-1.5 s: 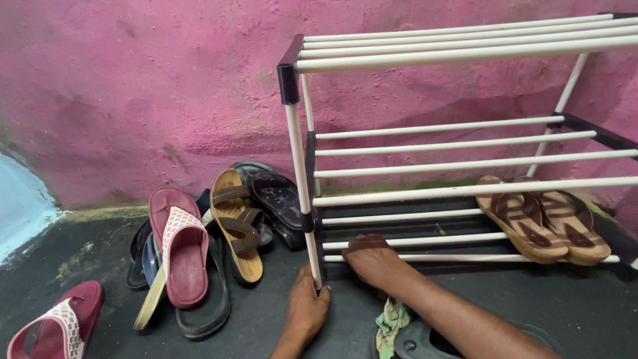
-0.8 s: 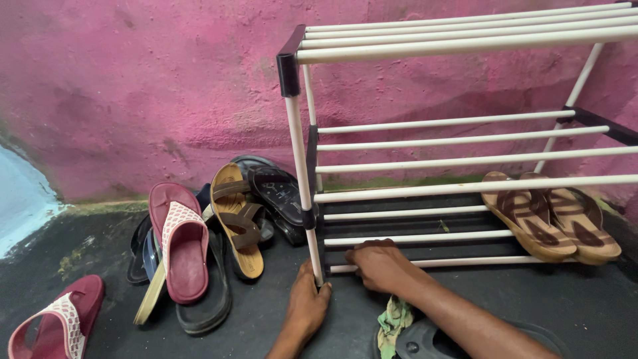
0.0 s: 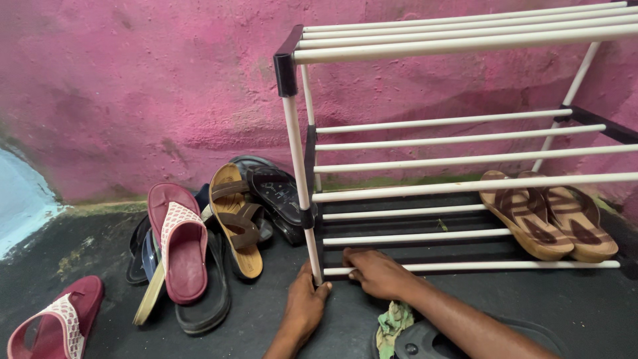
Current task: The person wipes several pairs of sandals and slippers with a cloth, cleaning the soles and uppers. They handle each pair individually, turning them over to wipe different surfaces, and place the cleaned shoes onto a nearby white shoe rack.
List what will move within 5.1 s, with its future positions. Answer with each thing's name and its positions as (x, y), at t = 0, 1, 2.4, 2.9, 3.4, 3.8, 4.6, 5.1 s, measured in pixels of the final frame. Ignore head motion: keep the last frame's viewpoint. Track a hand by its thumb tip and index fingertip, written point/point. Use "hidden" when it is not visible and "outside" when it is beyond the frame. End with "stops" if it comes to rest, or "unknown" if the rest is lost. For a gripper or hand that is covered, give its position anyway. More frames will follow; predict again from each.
white shoe rack rod: (469, 265) (470, 265) (466, 265) (466, 265) (466, 265) (461, 269) (455, 273) (455, 271)
left hand: (329, 285)/(314, 254) (322, 292)/(319, 259) (314, 302)/(303, 290) outside outside outside outside outside
right hand: (351, 274)/(352, 268) (346, 272)/(342, 264) (382, 271)/(372, 250) outside outside outside outside outside

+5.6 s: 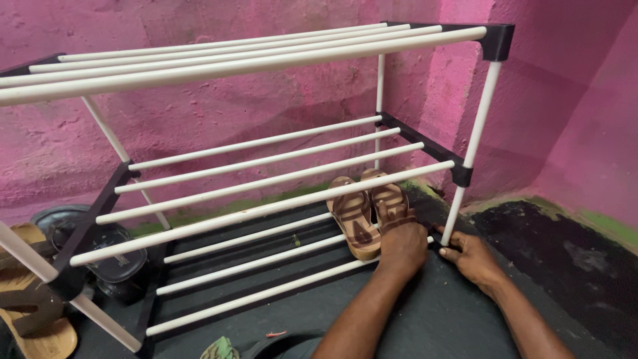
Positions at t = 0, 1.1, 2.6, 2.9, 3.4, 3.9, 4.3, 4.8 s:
white shoe rack rod: (297, 284) (297, 285) (303, 253) (306, 255) (305, 253) (297, 284) stops

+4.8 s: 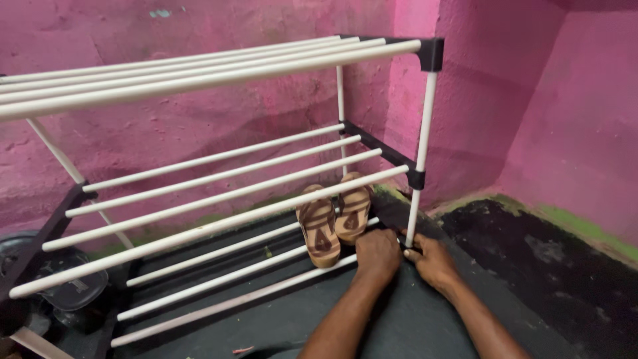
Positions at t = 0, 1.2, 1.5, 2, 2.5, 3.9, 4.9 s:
white shoe rack rod: (267, 291) (253, 292) (242, 291) (230, 296) (223, 295) (218, 293) (192, 308)
left hand: (393, 239)/(387, 237) outside/(35, 352) outside/(79, 333) outside/(66, 339) outside/(66, 340) outside/(56, 342) outside
right hand: (405, 250)/(403, 228) (156, 336)/(147, 304) (112, 344)/(114, 326) (103, 350)/(102, 339) (96, 351)/(100, 344) (82, 355)/(83, 342) (279, 358)/(296, 343)

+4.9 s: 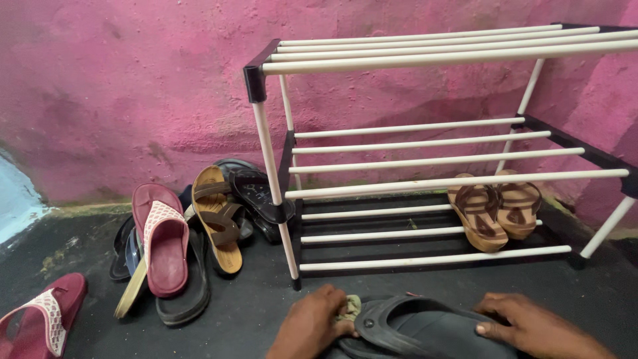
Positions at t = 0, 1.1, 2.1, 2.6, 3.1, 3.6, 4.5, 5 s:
dark grey flip-flop: (429, 329) (437, 207) (441, 223) (431, 223) stops
green cloth: (350, 309) (327, 321) stops
maroon sandal with white strap: (161, 239) (161, 239) (161, 239) (161, 239) (161, 239) (153, 236) (148, 238) (162, 280)
left hand: (352, 330)/(339, 310) (455, 271)/(418, 225) (441, 265)/(424, 236) (335, 292)/(339, 270) (200, 280)/(198, 268) (160, 286)/(147, 283) (200, 293)/(192, 270) (181, 329)/(189, 289)
right hand: (475, 328)/(481, 321) (469, 237)/(474, 234) (460, 252)/(476, 243) (342, 283)/(341, 274) (207, 288)/(200, 267) (205, 298)/(205, 279) (205, 283)/(200, 273) (195, 291)/(198, 278)

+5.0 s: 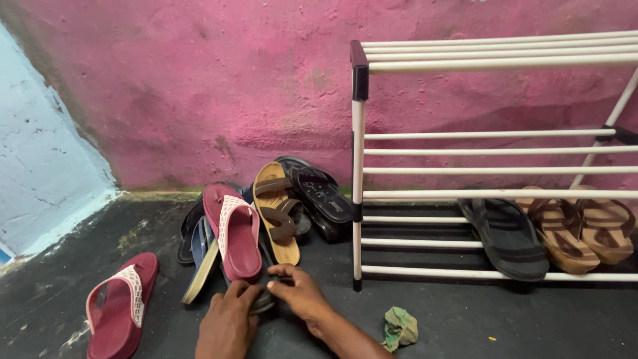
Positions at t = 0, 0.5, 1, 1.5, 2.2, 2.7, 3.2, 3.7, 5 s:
dark grey flip-flop: (263, 289) (285, 263) (288, 250) (352, 266) (450, 300) (416, 320) (429, 317) (422, 328) (426, 327)
green cloth: (400, 327) (400, 327) (400, 327) (400, 327) (482, 316) (499, 308) (426, 336) (448, 312) (450, 323)
left hand: (255, 321)/(263, 282) (288, 276)/(278, 245) (292, 251)/(282, 216) (382, 274)/(379, 243) (455, 338)/(459, 277) (347, 352)/(372, 314) (395, 332)/(416, 291) (386, 329)/(417, 295) (387, 333)/(418, 295)
right hand: (269, 285)/(268, 272) (302, 274)/(294, 240) (315, 283)/(306, 236) (363, 319)/(350, 284) (481, 324)/(464, 303) (504, 317)/(490, 306) (447, 336)/(440, 330) (468, 324)/(451, 306) (467, 330)/(460, 325)

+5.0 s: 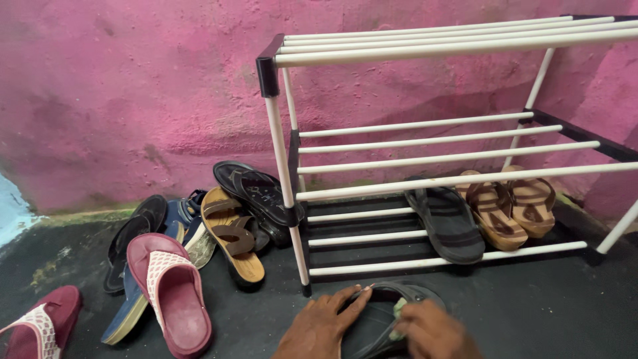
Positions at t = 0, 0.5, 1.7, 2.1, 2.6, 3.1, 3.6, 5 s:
dark grey flip-flop: (377, 324) (389, 328) (381, 321) (384, 324) (385, 323) (387, 327) (381, 325) (387, 325)
green cloth: (399, 317) (433, 294) (408, 303) (407, 294) (413, 295) (430, 320) (440, 331) (429, 295)
left hand: (337, 337)/(366, 292) (342, 328)/(367, 291) (353, 340)/(359, 299) (352, 344)/(361, 303) (352, 343)/(359, 302) (352, 329)/(359, 299) (344, 327)/(344, 299) (406, 352)/(388, 338)
right hand: (414, 321)/(407, 318) (436, 297)/(433, 288) (427, 317)/(401, 289) (423, 315)/(407, 294) (423, 319)/(409, 300) (441, 342)/(428, 333) (444, 351)/(436, 342) (436, 315)/(428, 301)

